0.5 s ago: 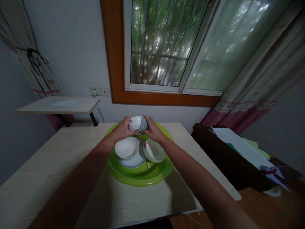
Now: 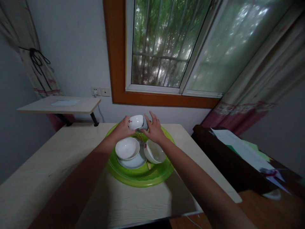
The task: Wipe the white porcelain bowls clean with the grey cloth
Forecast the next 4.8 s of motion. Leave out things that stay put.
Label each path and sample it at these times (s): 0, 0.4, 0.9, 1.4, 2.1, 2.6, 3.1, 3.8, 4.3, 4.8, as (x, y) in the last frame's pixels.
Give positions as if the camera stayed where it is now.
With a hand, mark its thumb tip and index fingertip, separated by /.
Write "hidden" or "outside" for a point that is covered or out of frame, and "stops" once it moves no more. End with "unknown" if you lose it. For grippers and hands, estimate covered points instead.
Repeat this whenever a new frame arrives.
right hand: (142, 130)/(144, 115) (145, 127)/(145, 114) (146, 127)/(140, 117) (148, 125)/(143, 118) (142, 129)/(143, 114) (142, 129)/(145, 115) (143, 129)/(139, 117) (141, 128)/(146, 114) (141, 130)/(145, 114) (144, 128)/(148, 112)

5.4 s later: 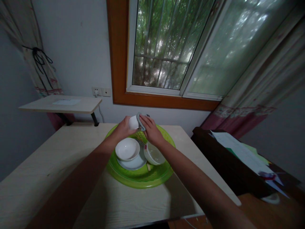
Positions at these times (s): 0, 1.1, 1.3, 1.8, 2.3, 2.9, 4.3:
grey cloth: (141, 121) (143, 119) (146, 123) (147, 126) (147, 125) (140, 122) (145, 124)
right hand: (142, 129)/(139, 118) (142, 127)/(141, 115) (142, 127)/(145, 114) (141, 130)/(146, 118) (144, 130)/(146, 116) (140, 133)/(138, 118) (143, 132)/(146, 114)

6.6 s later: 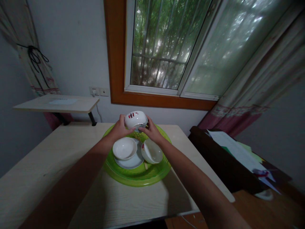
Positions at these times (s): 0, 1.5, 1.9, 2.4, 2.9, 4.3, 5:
grey cloth: (143, 126) (136, 122) (144, 124) (144, 122) (137, 121) (138, 119) (144, 126)
right hand: (139, 128)/(144, 114) (139, 131)/(134, 118) (138, 130)/(146, 113) (138, 130)/(146, 112) (139, 130)/(135, 117) (141, 130)/(135, 118) (139, 130)/(144, 115)

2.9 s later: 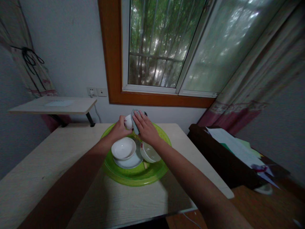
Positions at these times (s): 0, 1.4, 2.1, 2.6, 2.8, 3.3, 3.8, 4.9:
grey cloth: (135, 121) (137, 118) (143, 125) (143, 125) (142, 125) (135, 122) (141, 124) (140, 123)
right hand: (138, 130)/(133, 116) (140, 129)/(133, 118) (138, 129)/(143, 114) (138, 130)/(142, 115) (139, 130)/(141, 115) (140, 130)/(133, 119) (138, 132)/(144, 113) (143, 129)/(140, 115)

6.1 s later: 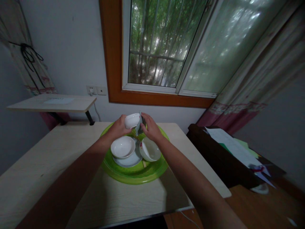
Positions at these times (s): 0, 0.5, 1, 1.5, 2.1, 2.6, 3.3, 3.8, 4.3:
grey cloth: (140, 123) (135, 118) (138, 125) (141, 125) (140, 121) (137, 121) (140, 119) (135, 120) (141, 123)
right hand: (142, 125)/(140, 115) (137, 130)/(132, 119) (138, 126)/(142, 111) (138, 128)/(143, 113) (141, 129)/(140, 114) (140, 130)/(134, 116) (142, 128)/(140, 113) (142, 129)/(134, 116) (141, 127)/(143, 112)

